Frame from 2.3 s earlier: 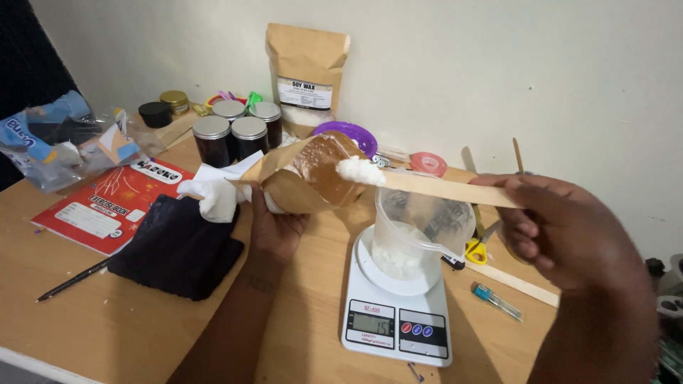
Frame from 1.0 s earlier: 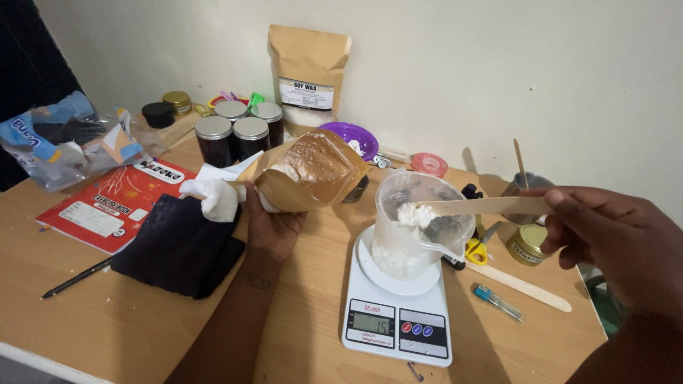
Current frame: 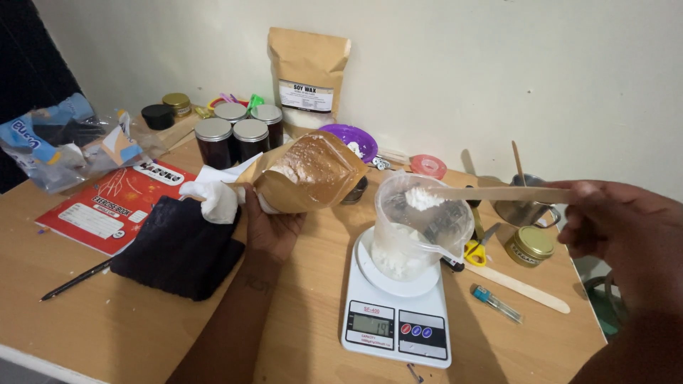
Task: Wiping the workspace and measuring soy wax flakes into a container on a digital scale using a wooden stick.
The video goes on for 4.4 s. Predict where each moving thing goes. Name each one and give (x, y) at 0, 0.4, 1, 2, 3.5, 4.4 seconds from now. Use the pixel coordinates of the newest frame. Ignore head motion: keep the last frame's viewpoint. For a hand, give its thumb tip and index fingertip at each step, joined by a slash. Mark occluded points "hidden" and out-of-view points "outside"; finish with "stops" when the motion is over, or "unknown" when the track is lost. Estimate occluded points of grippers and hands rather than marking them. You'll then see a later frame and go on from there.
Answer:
open brown paper pouch of wax flakes: (305, 174) (305, 177) (290, 198) (298, 195) (312, 175) (310, 172)
wide flat wooden stick: (496, 194) (463, 165) hidden (326, 208) (503, 197) (485, 201)
right hand: (580, 187)/(555, 186) (569, 175)/(541, 173) (358, 223)/(341, 205) (373, 212)/(350, 208) (585, 198)/(551, 201) (557, 195)/(535, 193)

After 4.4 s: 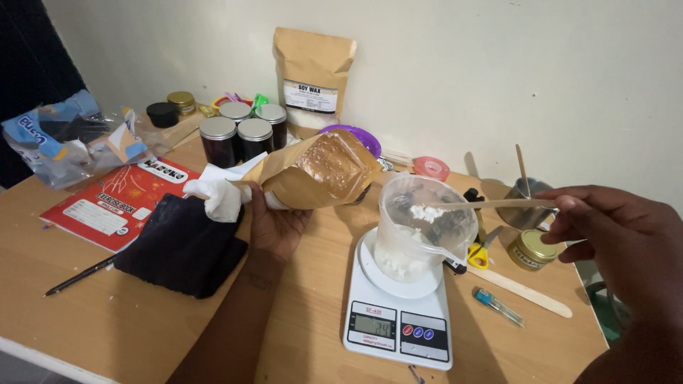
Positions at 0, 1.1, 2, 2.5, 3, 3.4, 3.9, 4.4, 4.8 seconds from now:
open brown paper pouch of wax flakes: (315, 172) (301, 189) (305, 201) (300, 200) (301, 193) (301, 183) (300, 179) (304, 176) (307, 178)
wide flat wooden stick: (491, 204) (354, 186) (339, 220) (335, 222) (326, 205) (360, 192) (390, 183) (485, 180) (520, 194)
right hand: (564, 199)/(542, 197) (413, 193)/(392, 186) (357, 224)/(334, 217) (360, 222)/(340, 218) (384, 211)/(361, 209) (423, 197)/(398, 195) (465, 190)/(462, 208) (568, 190)/(532, 187) (609, 192)/(571, 198)

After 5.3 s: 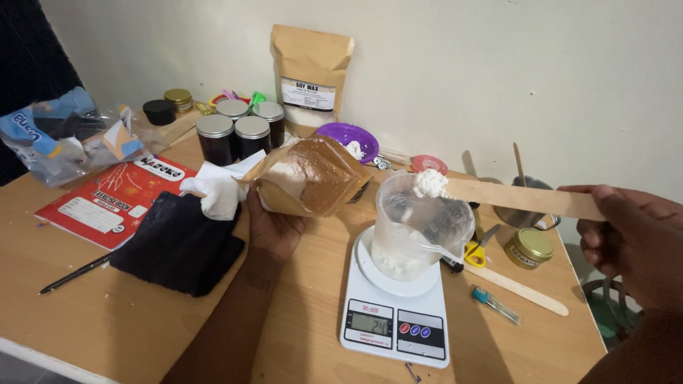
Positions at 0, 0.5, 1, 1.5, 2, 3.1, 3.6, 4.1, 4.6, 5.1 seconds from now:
open brown paper pouch of wax flakes: (305, 177) (305, 176) (306, 177) (307, 176) (308, 179) (305, 204) (307, 195) (306, 194) (303, 185) (309, 176)
wide flat wooden stick: (514, 197) (506, 195) (508, 185) (503, 192) (515, 157) hidden hidden (332, 226) (331, 201) (379, 189)
left hand: (255, 181)/(281, 169) (255, 181)/(279, 168) (252, 182)/(279, 168) (253, 181)/(279, 169) (253, 181)/(282, 170) (246, 176)/(276, 161) (255, 184)/(277, 173) (251, 182)/(280, 168) (239, 176)/(281, 168) (241, 181)/(284, 172)
right hand: (601, 189)/(561, 196) (592, 183)/(555, 191) (598, 183)/(564, 183) (595, 184)/(561, 186) (627, 167)/(635, 171) (358, 240)/(339, 229) (352, 243)/(342, 223) (349, 228)/(325, 216) (381, 211)/(360, 200) (450, 194)/(423, 187)

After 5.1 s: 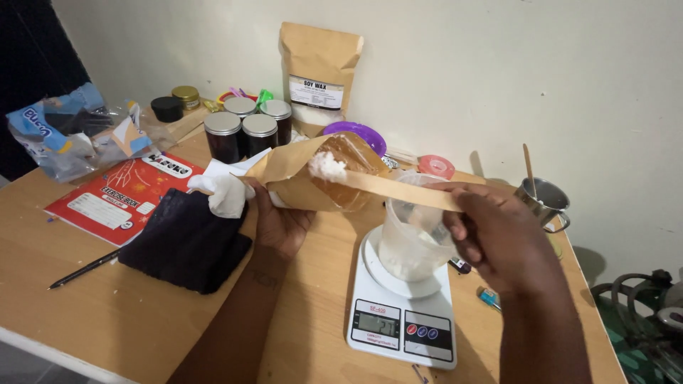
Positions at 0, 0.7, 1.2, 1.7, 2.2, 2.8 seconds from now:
wide flat wooden stick: (390, 188) (484, 196) (522, 203) (506, 202) (506, 205) (535, 145)
left hand: (249, 178)/(292, 169) (263, 180)/(295, 173) (257, 181)/(292, 171) stops
right hand: (462, 194)/(434, 186) (560, 197)/(528, 198) (610, 201)/(572, 206) (592, 196)/(561, 198) (594, 202)/(561, 200) (659, 164)/(611, 161)

